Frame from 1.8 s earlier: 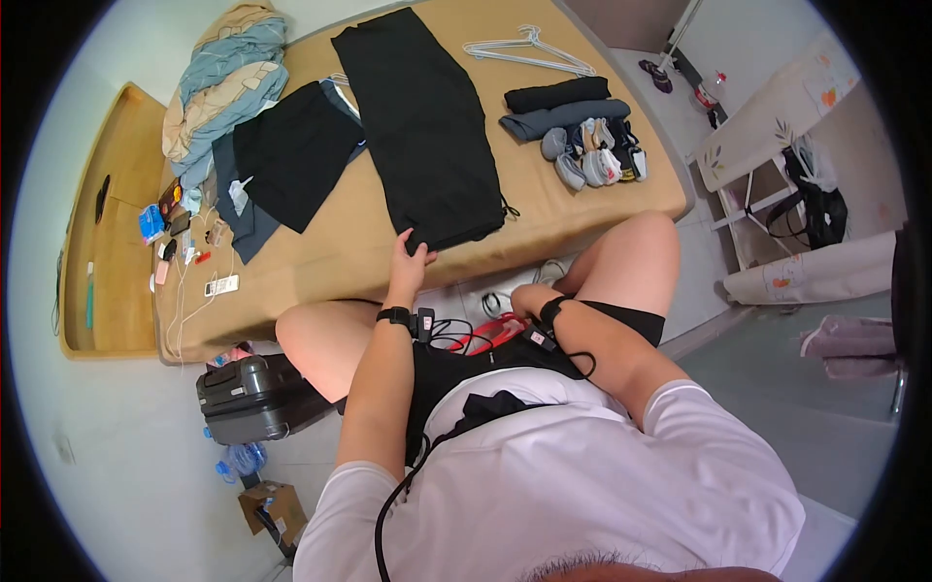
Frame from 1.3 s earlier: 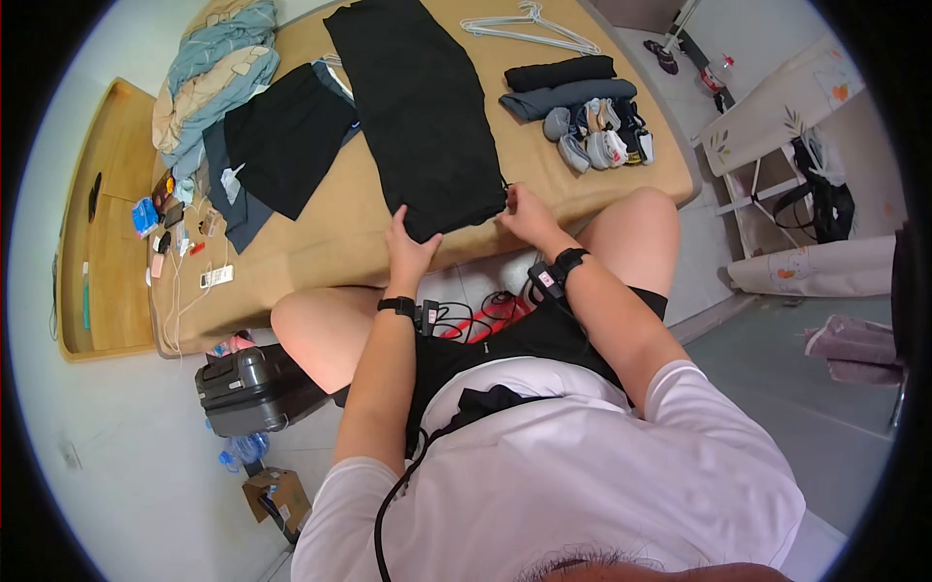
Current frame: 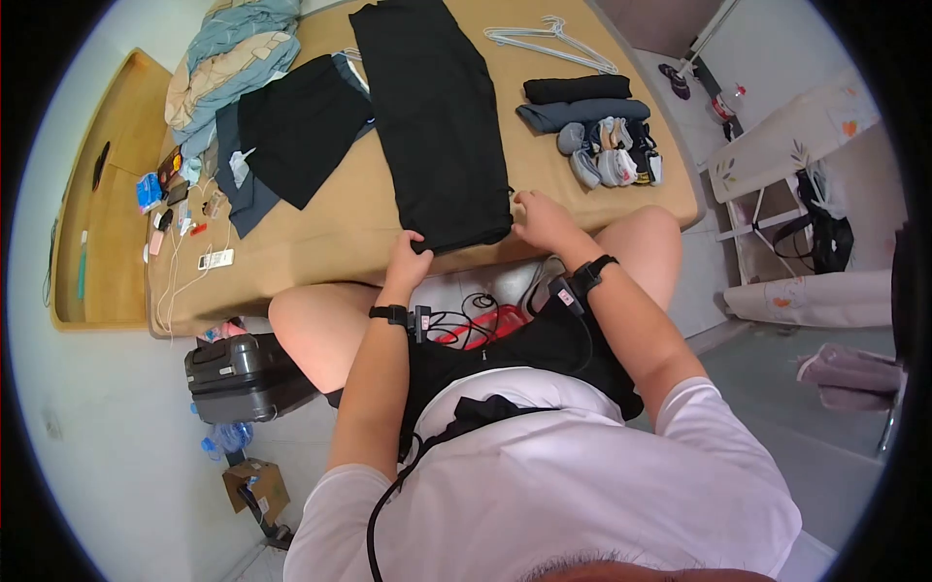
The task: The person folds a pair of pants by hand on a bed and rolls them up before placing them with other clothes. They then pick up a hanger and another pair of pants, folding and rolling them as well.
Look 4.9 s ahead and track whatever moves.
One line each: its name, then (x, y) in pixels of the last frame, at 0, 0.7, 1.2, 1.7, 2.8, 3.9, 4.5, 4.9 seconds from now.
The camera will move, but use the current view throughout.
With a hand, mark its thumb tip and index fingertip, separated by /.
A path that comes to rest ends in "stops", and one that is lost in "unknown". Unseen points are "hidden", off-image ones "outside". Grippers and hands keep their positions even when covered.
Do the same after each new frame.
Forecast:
left hand: (430, 251)/(421, 238) (428, 252)/(430, 226) (426, 240)/(428, 216) (426, 248)/(423, 233) (421, 233)/(413, 237) (428, 252)/(430, 232) (421, 235)/(410, 226) (415, 229)/(407, 227)
right hand: (521, 229)/(522, 204) (509, 237)/(492, 213) (502, 230)/(486, 211) (501, 229)/(495, 221) (497, 217)/(508, 212) (509, 235)/(500, 216) (505, 214)/(510, 205) (503, 212)/(509, 207)

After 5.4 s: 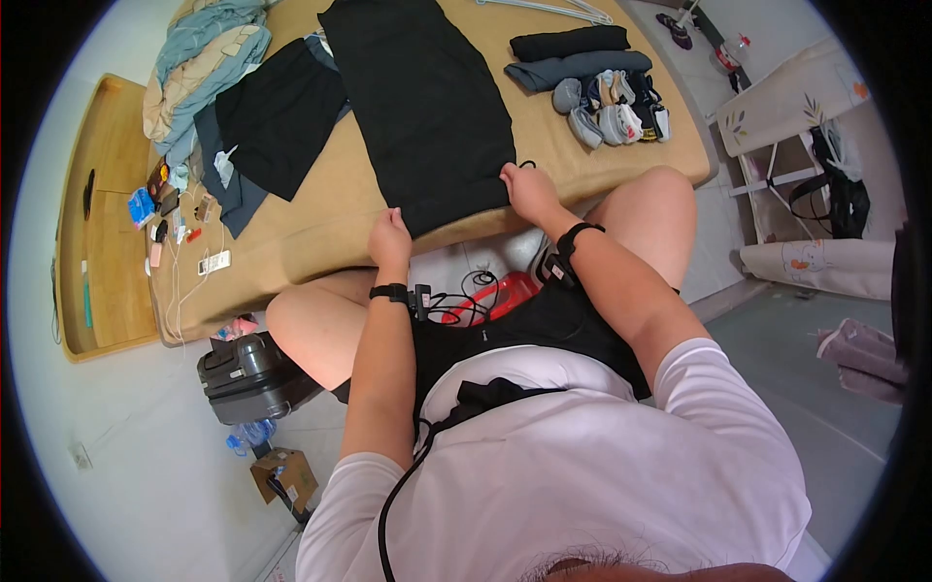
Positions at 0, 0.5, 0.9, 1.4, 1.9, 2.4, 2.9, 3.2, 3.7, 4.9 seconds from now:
left hand: (398, 208)/(396, 212) (398, 211)/(395, 210) (425, 217)/(429, 206) (433, 228)/(432, 198) (416, 221)/(407, 205) (400, 208)/(394, 208) (397, 210)/(388, 202) (410, 216)/(411, 204) (417, 228)/(410, 199) (398, 210)/(385, 204)
right hand: (505, 175)/(509, 175) (505, 176)/(510, 173) (502, 196)/(494, 190) (505, 203)/(480, 187) (502, 193)/(497, 177) (503, 179)/(509, 170) (506, 175)/(508, 168) (502, 192)/(493, 180) (510, 195)/(492, 177) (500, 180)/(507, 172)

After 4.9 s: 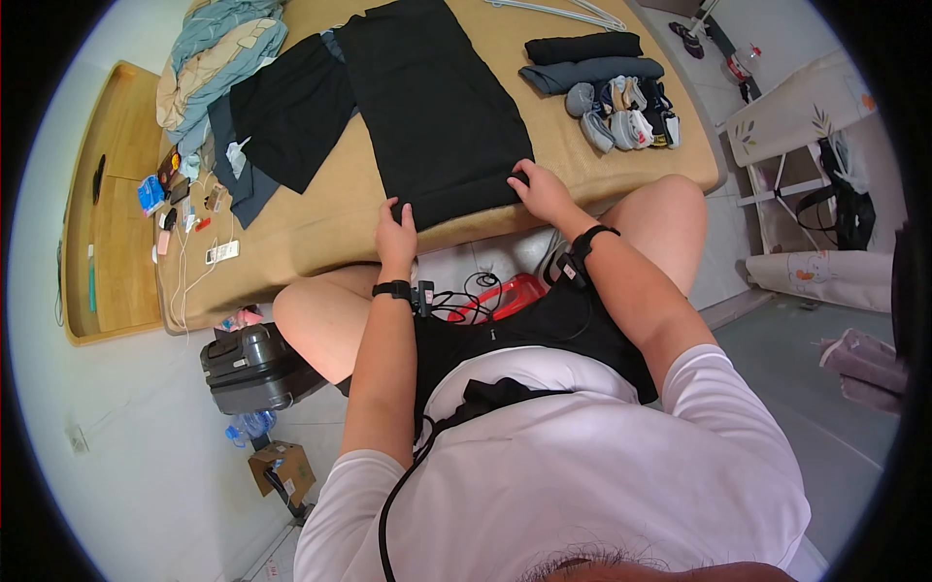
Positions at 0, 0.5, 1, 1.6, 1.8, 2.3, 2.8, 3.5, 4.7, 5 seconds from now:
left hand: (409, 205)/(397, 200) (413, 211)/(412, 201) (425, 223)/(415, 197) (412, 208)/(400, 205) (408, 208)/(398, 207) (408, 208)/(394, 212) (409, 205)/(397, 194) (421, 220)/(416, 193) (386, 211)/(382, 206) (441, 210)/(438, 188)
right hand: (512, 180)/(519, 173) (528, 173)/(529, 163) (522, 194)/(504, 172) (512, 179)/(516, 167) (511, 179)/(517, 170) (516, 175)/(523, 169) (539, 160)/(536, 150) (522, 189)/(508, 167) (542, 160)/(544, 153) (500, 195)/(484, 175)

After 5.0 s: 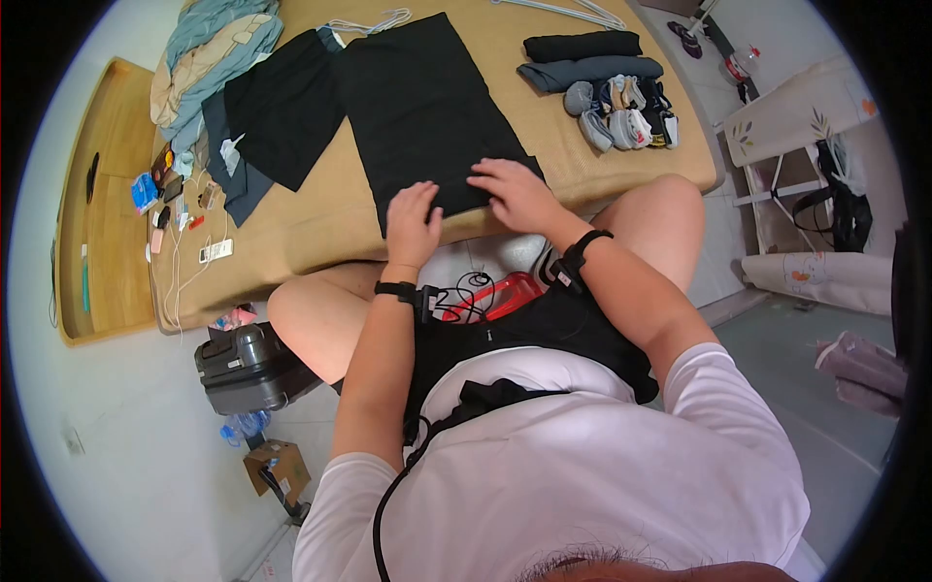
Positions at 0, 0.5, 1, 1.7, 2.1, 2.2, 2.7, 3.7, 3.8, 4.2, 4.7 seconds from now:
left hand: (437, 209)/(434, 186) (445, 217)/(429, 184) (433, 217)/(405, 188) (423, 203)/(417, 184) (426, 219)/(412, 191) (421, 223)/(410, 195) (402, 213)/(390, 206) (385, 213)/(378, 216) (380, 212)/(367, 206) (417, 222)/(410, 194) (391, 211)/(383, 206)
right hand: (498, 194)/(481, 174) (484, 206)/(467, 173) (500, 197)/(496, 158) (476, 209)/(468, 170) (515, 198)/(496, 164) (521, 198)/(500, 168) (519, 181)/(525, 174) (523, 161)/(534, 161) (526, 153)/(535, 148) (511, 194)/(494, 173) (510, 177)/(514, 162)

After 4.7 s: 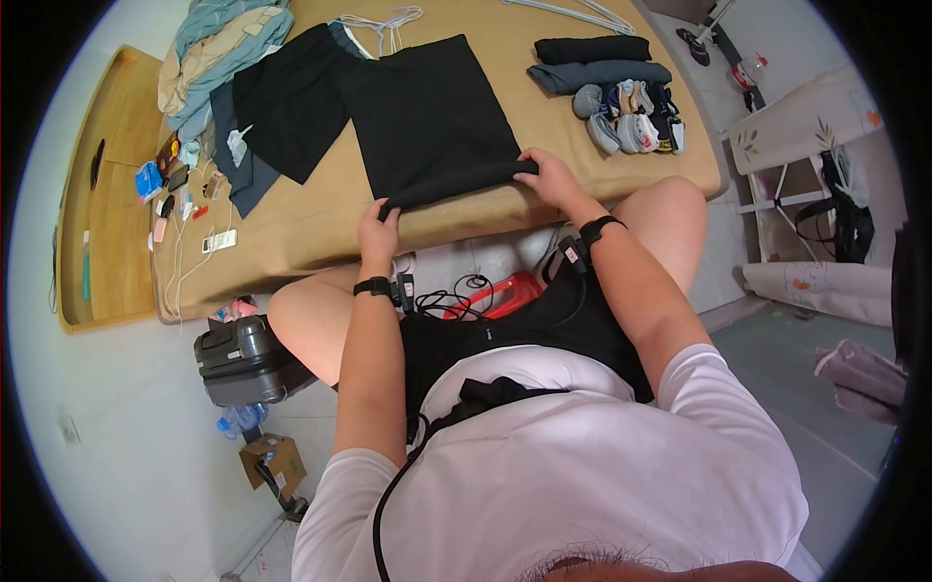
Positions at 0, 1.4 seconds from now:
left hand: (398, 206)/(390, 201) (416, 218)/(411, 190)

